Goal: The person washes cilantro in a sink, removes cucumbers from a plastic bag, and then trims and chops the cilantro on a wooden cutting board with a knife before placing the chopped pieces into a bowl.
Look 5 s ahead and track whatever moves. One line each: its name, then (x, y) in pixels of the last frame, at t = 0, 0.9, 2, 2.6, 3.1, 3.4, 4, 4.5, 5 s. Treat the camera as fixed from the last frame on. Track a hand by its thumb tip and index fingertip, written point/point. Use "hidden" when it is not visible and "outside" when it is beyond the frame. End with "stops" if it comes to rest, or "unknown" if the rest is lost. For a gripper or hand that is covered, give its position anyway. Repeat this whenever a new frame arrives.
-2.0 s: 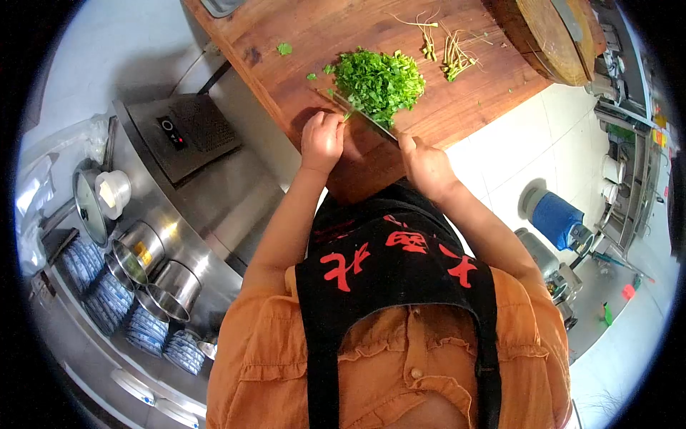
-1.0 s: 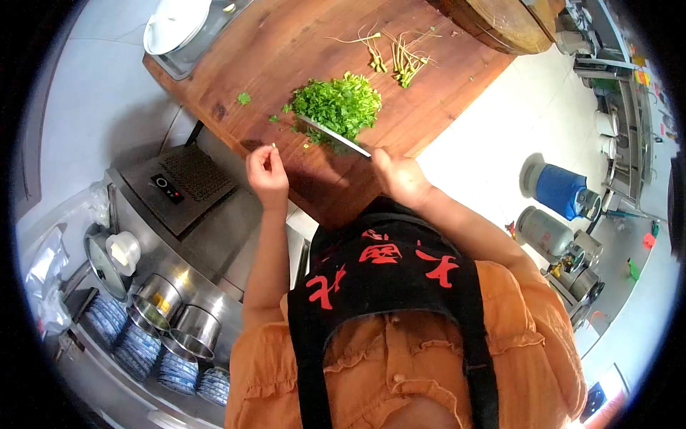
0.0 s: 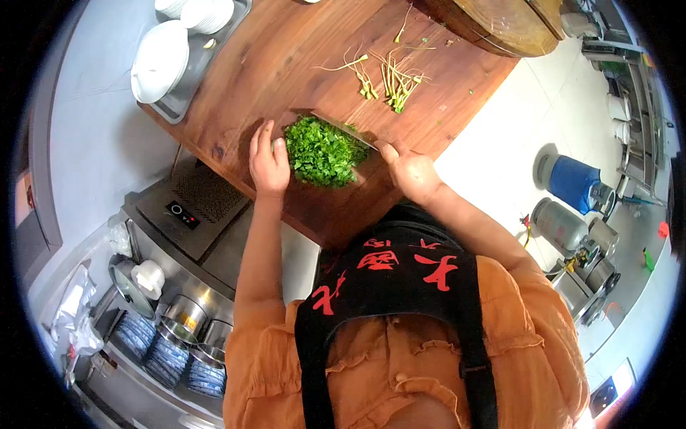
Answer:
steel cleaver: (344, 129) (369, 135) (321, 197) (315, 189) (375, 169) (389, 158) (386, 137) stops
thin cilantro stem with root: hidden hidden (298, 200) (280, 204) (369, 69) (362, 60) (355, 60) stops
left hand: (279, 139)/(271, 122) (391, 80)/(394, 79) (298, 203)/(296, 202) (280, 206)/(278, 206) (369, 80)/(368, 71) (394, 108)/(402, 110) (343, 79)/(346, 66) (382, 101)/(384, 96) (405, 91)/(405, 81)
right hand: (395, 165)/(381, 145) (400, 164)/(394, 150) (365, 219)/(355, 204) (361, 213)/(359, 204) (411, 194)/(404, 178) (422, 176)/(414, 165) (424, 166)/(414, 151) (415, 159)/(406, 143) (419, 157)/(412, 144)

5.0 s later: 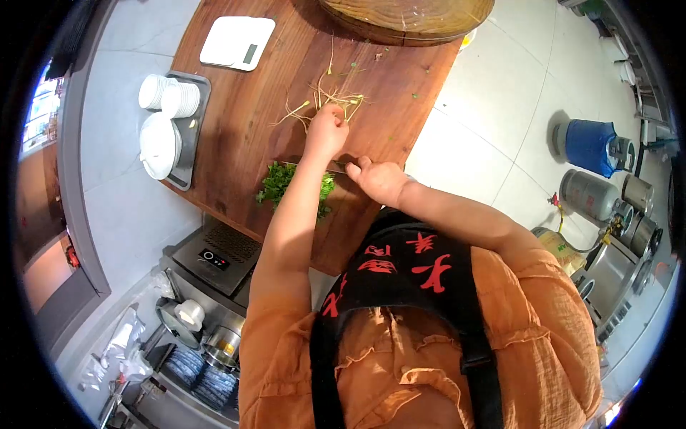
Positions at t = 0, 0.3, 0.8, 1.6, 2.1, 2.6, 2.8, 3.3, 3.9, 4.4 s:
steel cleaver: (332, 172) (334, 169) (319, 160) (324, 155) (327, 154) (320, 157) (322, 161) (333, 184) (327, 225) (291, 227)
pile of chopped cilantro: (286, 186) (286, 186) (286, 186) (286, 186) (286, 186) (286, 186) (286, 186) (286, 186) (292, 186) (266, 199)
deep stainless steel bowl: (256, 366) (256, 366) (256, 366) (256, 366) (253, 364) (212, 217) (215, 167) (216, 155) stops
left hand: (342, 122)/(341, 113) (314, 128)/(317, 122) (268, 222)/(268, 221) (245, 336)/(248, 333) (265, 367)/(266, 364) (222, 254)/(221, 249) (215, 200)/(216, 199) (263, 205)/(245, 196) (317, 212)/(278, 206) (276, 226)/(231, 224)
right hand: (366, 180)/(358, 169) (363, 180)/(357, 171) (367, 176)/(359, 166) (361, 172)/(353, 155) (356, 174)/(348, 154) (361, 179)/(357, 166) (364, 184)/(355, 168) (366, 213)/(365, 202) (330, 240)/(339, 236) (299, 253)/(307, 247)

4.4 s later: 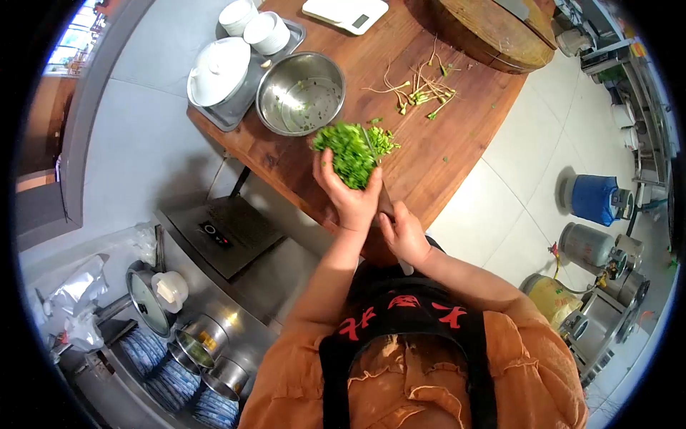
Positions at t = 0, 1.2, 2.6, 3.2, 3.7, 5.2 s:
steel cleaver: (379, 184) (368, 141) (379, 145) (335, 112) (296, 98) (392, 72)
pile of chopped cilantro: (347, 152) (297, 101) (297, 101) (293, 76) (310, 71) (287, 100)
left hand: (381, 169)/(326, 150) (361, 155)/(336, 134) (366, 142)/(347, 123) (310, 66)/(282, 57) (232, 79)/(268, 62) (302, 134)/(306, 128)
right hand: (380, 216)/(391, 212) (413, 173)/(401, 156) (392, 195)/(400, 192) (356, 129)/(360, 130) (342, 128)/(345, 123) (415, 111)/(418, 114)

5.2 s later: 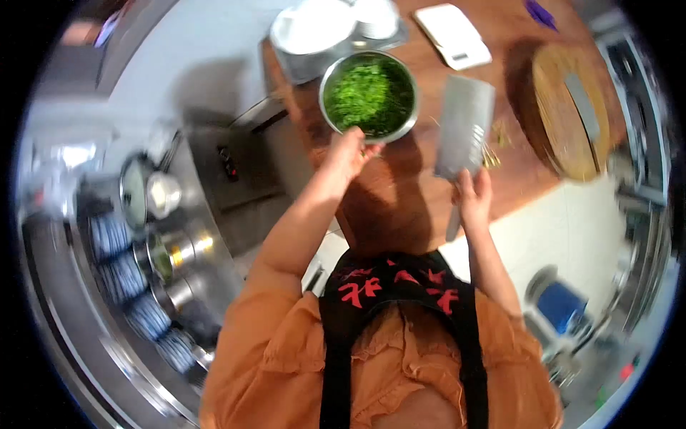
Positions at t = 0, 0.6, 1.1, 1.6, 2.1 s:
steel cleaver: (464, 127) (389, 146) (378, 187) (441, 185) (496, 181)
pile of chopped cilantro: (368, 98) (201, 266) (192, 310) hidden hidden
deep stainless steel bowl: (369, 97) (200, 266) (196, 299) (196, 299) hidden
left hand: (363, 132)/(368, 127) (224, 279)/(230, 270) (201, 275)/(211, 265) (390, 206)/(398, 204) (436, 130)/(443, 128)
right hand: (464, 171)/(464, 174) (402, 192)/(403, 186) (393, 227)/(396, 226) (452, 211)/(452, 204) (478, 196)/(473, 167)

